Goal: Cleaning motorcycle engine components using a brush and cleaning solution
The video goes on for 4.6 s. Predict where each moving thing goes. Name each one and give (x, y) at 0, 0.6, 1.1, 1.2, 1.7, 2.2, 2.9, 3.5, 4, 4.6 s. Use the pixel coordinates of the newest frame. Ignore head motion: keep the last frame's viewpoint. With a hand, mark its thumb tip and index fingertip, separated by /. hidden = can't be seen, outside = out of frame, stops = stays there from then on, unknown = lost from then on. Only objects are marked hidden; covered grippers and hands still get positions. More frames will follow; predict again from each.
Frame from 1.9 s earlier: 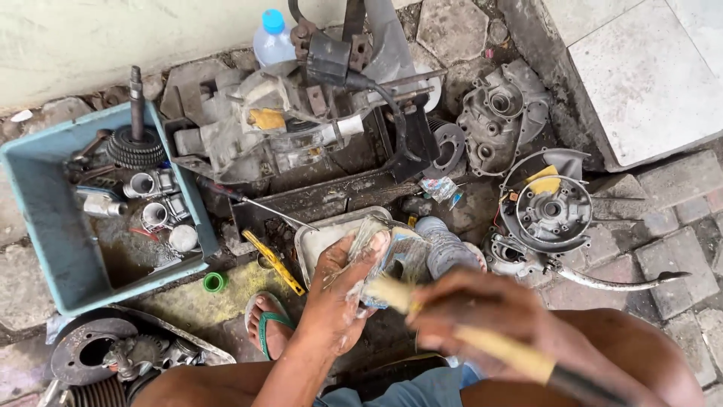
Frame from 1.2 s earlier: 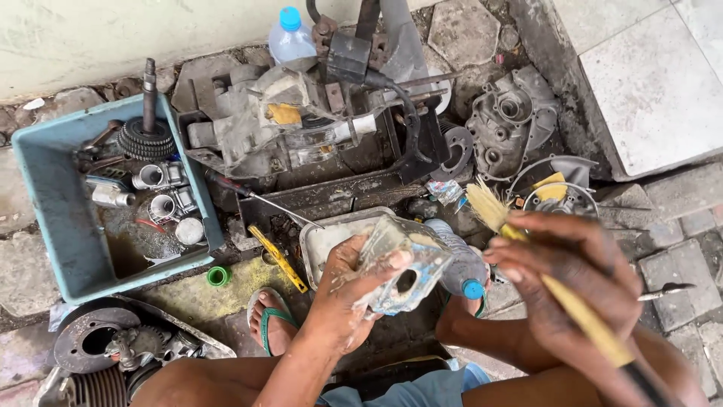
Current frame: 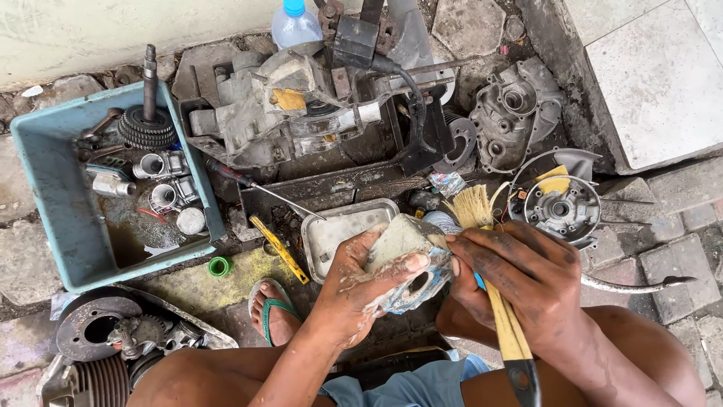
paintbrush with yellow and black handle: (502, 308) (500, 308) (496, 304) (498, 305) (494, 306) (492, 304) (492, 303) (489, 301) (486, 295) (444, 266)
metal intake block with blue gasket residue: (411, 265) (407, 265) (402, 264) (403, 265) (399, 265) (397, 265) (396, 265) (394, 266) (393, 266) (332, 228)
left hand: (415, 267)/(404, 238) (410, 270)/(382, 230) (412, 264)/(402, 238) (410, 268)/(393, 234) (402, 270)/(376, 229) (402, 269)/(376, 230) (399, 273)/(374, 232) (402, 269)/(388, 237) (404, 266)/(394, 244) (343, 218)/(338, 213)
right hand: (451, 256)/(449, 247) (444, 258)/(446, 250) (435, 266)/(439, 248) (437, 263)/(440, 249) (434, 263)/(437, 249) (431, 267)/(434, 248) (435, 263)/(434, 248) (439, 255)/(431, 249) (435, 253)/(428, 245) (417, 236)/(411, 240)

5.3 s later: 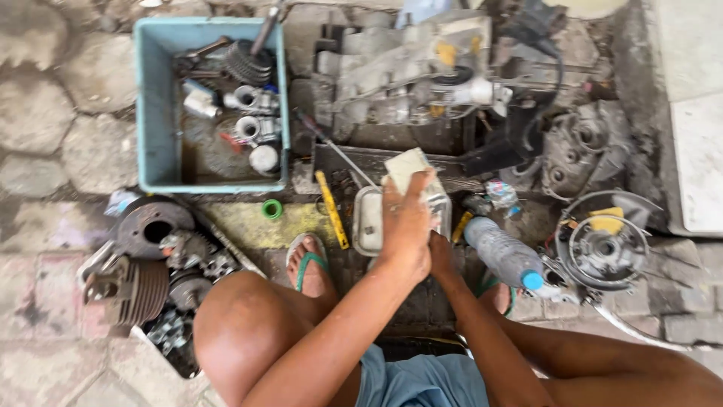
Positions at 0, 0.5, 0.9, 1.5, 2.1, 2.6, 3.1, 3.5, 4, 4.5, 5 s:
paintbrush with yellow and black handle: (501, 209) (482, 192) (629, 211) (619, 300) (604, 299) (561, 306) (677, 279) (608, 313) (653, 302) (684, 273) (663, 241)
metal intake block with blue gasket residue: (413, 179) (411, 182) (473, 191) (496, 214) (487, 226) (492, 225) (517, 225) (537, 212) (540, 207) (531, 207) (517, 193)
left hand: (435, 172)/(404, 177) (420, 165)/(388, 178) (473, 157)/(476, 156) (504, 204)/(499, 202) (493, 210)/(489, 208) (493, 204)/(487, 207) (528, 194)/(522, 207) (540, 189)/(536, 194) (552, 175)/(549, 187) (555, 190)/(553, 184) (529, 169)/(523, 177)
right hand: (413, 247)/(418, 240) (500, 172)/(466, 176) (544, 200)/(562, 176) (518, 265)/(532, 251) (525, 276)/(537, 260) (516, 295)/(524, 273) (588, 257)/(599, 265) (555, 297)/(560, 290) (593, 283)/(606, 286) (592, 249)/(610, 236) (577, 236)/(583, 223)

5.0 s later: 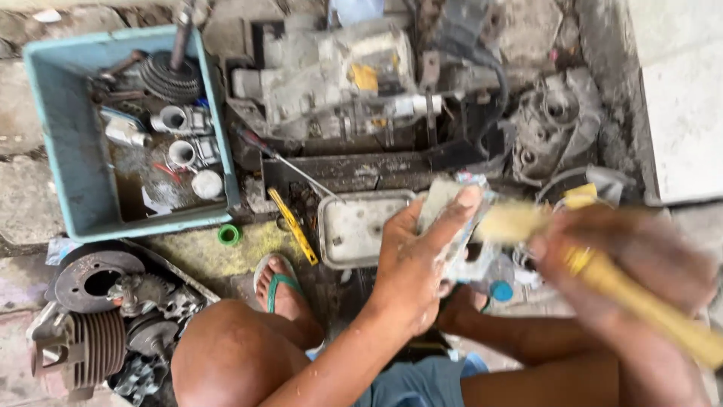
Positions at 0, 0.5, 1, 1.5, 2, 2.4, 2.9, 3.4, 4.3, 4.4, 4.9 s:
paintbrush with yellow and black handle: (621, 291) (609, 307) (661, 221) (499, 266) (439, 218) (351, 170) hidden hidden (44, 295) (100, 284) (157, 291)
metal intake block with blue gasket residue: (461, 226) (445, 222) (437, 222) (388, 195) (364, 194) (316, 161) hidden hidden (175, 197) stops
left hand: (469, 201)/(468, 202) (443, 191)/(447, 187) (435, 182)/(452, 181) (420, 205)/(410, 185) (365, 206)/(363, 194) (219, 210)/(209, 175) outside outside (66, 385)/(75, 383) (108, 361)/(115, 356) (168, 311)/(186, 300)
right hand: (527, 283)/(533, 265) (508, 288)/(523, 282) (591, 197)/(609, 194) (455, 224)/(454, 211) (393, 223)/(396, 200) (295, 201)/(293, 194) (137, 199)/(165, 205) (170, 201)/(187, 201) outside/(44, 306) (70, 297)/(96, 289) (151, 298)/(176, 285)

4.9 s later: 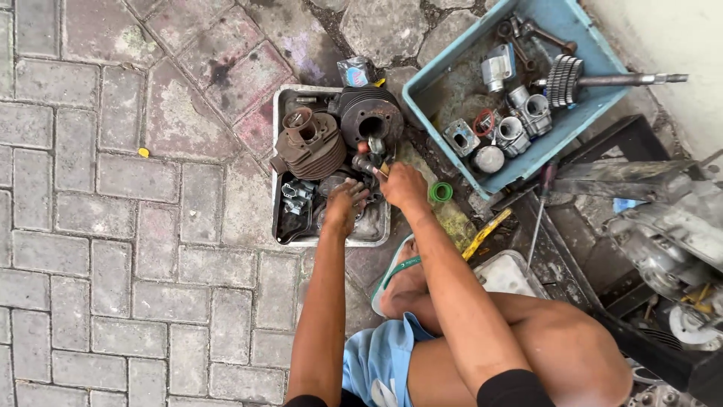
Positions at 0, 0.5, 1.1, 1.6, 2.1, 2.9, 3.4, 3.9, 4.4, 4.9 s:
paintbrush with yellow and black handle: (384, 171) (548, 144) outside outside outside outside outside outside outside outside
kick-start shaft with toothed sector gear: (371, 168) (479, 129) outside outside outside outside outside outside outside outside
left hand: (352, 179)/(356, 182) (466, 113)/(487, 112) outside outside outside outside outside outside outside outside
right hand: (381, 172)/(392, 181) (515, 149)/(530, 164) outside (687, 404)/(684, 385) (511, 301)/(512, 304) outside outside outside outside outside

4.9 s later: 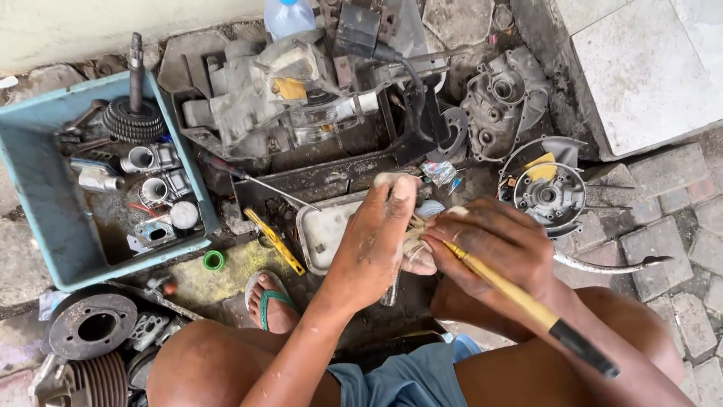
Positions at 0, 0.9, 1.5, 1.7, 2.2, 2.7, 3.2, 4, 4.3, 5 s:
paintbrush with yellow and black handle: (508, 291) (462, 348) (485, 299) (497, 293) (520, 257) (561, 219) (575, 262) (567, 268) (561, 258) (548, 263)
kick-start shaft with toothed sector gear: (402, 249) (398, 228) (395, 243) (407, 217) (383, 228) (413, 240) (420, 246) (431, 255) (427, 248) (421, 253)
left hand: (399, 184)/(425, 189) (372, 180)/(417, 194) (369, 190)/(421, 200) (382, 186)/(421, 192) (351, 183)/(415, 210) (402, 262)/(436, 236) (425, 270)/(433, 251) (428, 284)/(418, 272) (417, 272)/(414, 254) (430, 294)/(440, 226)
right hand: (425, 250)/(429, 241) (396, 332)/(387, 318) (437, 275)/(428, 247) (433, 280)/(419, 258) (425, 251)/(420, 232) (458, 235)/(447, 215) (460, 255)/(454, 237) (462, 277)/(447, 252) (466, 256)/(453, 239) (458, 254)/(450, 238)

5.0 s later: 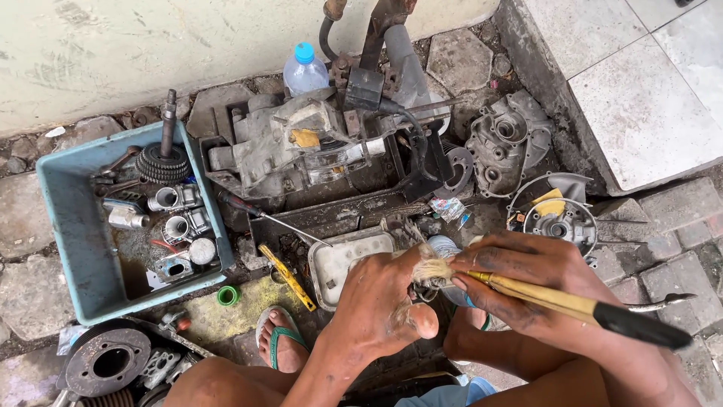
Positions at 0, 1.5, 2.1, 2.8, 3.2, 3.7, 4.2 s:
paintbrush with yellow and black handle: (548, 298) hidden (447, 215) (545, 337) (569, 301) (561, 297) (531, 309)
kick-start shaft with toothed sector gear: (425, 286) (352, 268) (332, 310) (399, 341) (415, 331) (414, 328) (386, 317)
left hand: (430, 324)/(444, 260) (386, 255)/(380, 268) (329, 344)/(363, 333) (423, 349)/(440, 348) (434, 345)/(424, 344) (425, 348)/(421, 340) (408, 330)/(406, 334)
right hand: (461, 288)/(452, 271) (406, 280)/(408, 275) (414, 216)/(413, 207) (454, 342)/(448, 323) (472, 291)/(462, 274) (463, 279)/(455, 259) (445, 319)/(434, 308)

